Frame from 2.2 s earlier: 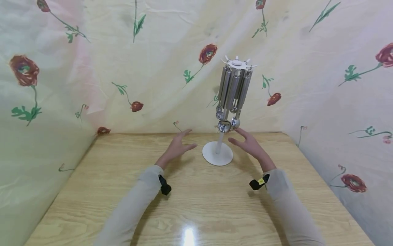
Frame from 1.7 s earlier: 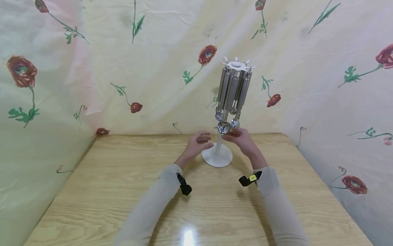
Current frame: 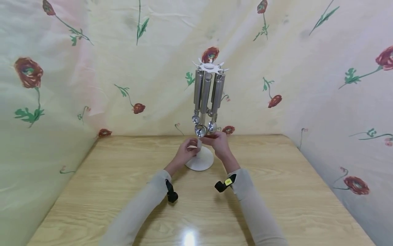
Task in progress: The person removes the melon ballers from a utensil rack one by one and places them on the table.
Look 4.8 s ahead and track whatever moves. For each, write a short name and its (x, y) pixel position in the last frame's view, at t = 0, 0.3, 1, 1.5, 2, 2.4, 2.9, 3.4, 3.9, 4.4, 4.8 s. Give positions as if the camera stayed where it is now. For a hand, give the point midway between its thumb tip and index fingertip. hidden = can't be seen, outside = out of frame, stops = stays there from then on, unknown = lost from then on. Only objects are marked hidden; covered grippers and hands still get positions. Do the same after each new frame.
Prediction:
white utensil rack: (203, 117) (192, 117) (169, 117) (162, 115) stops
small oval steel melon baller: hidden (208, 95) (179, 94) (169, 93) stops
large steel melon baller: (217, 102) (203, 102) (174, 101) (162, 100) stops
left hand: (206, 145) (195, 145) (177, 145) (172, 144) stops
right hand: (208, 136) (196, 136) (176, 135) (171, 133) (170, 134) (170, 133) (179, 125) (183, 95) (177, 93) stops

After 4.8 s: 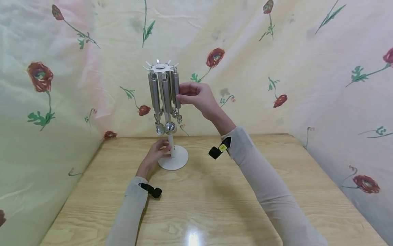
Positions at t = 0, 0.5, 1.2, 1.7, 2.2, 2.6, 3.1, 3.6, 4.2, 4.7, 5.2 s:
small oval steel melon baller: (177, 95) (194, 101) (208, 129) (203, 145) (200, 150) (197, 151) (195, 152) (195, 153) stops
right hand: (183, 93) (199, 99) (214, 125) (209, 141) (206, 145) (203, 147) (201, 149) (200, 149) (199, 151) (200, 149) (199, 127)

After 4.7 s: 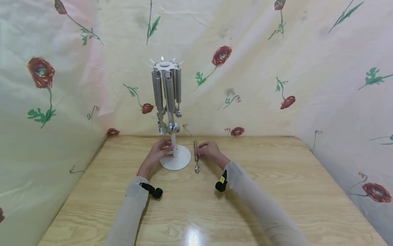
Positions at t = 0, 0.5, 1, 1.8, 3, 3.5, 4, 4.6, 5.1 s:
round steel melon baller: (178, 92) (178, 92) (178, 92) (178, 92) (179, 91) (183, 88) (198, 92) (215, 111) (212, 128)
right hand: (203, 150) (203, 127) (197, 103) (187, 90) (186, 92) (190, 88) (204, 93) (220, 112) (218, 128)

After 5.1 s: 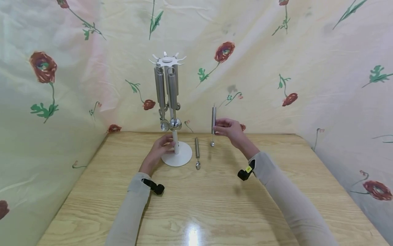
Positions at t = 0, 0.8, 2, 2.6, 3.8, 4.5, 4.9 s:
round steel melon baller: (214, 125) (206, 141) (203, 151) stops
right hand: (220, 125) (213, 139) (209, 148) (209, 149) (210, 147) (207, 111) (194, 97)

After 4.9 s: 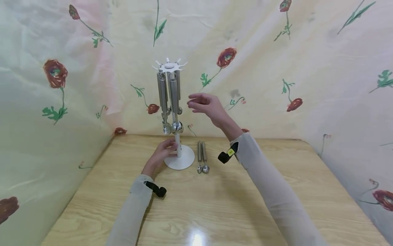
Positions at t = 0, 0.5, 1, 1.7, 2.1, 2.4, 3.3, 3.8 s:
round steel melon baller: (179, 90) (179, 90) (179, 90) (179, 90) (181, 86) (183, 86) (211, 111) (217, 131)
right hand: (196, 101) (188, 91) (185, 90) (184, 90) (187, 86) (190, 86) (217, 111) (224, 131)

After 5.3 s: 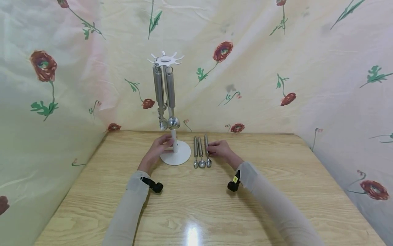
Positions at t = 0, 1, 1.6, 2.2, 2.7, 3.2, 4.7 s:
large steel melon baller: (171, 96) (171, 96) (171, 96) (171, 96) (171, 96) (171, 96) (190, 104)
right hand: (213, 147) (212, 148) (209, 133) (193, 102) (181, 97) (177, 101) (195, 108)

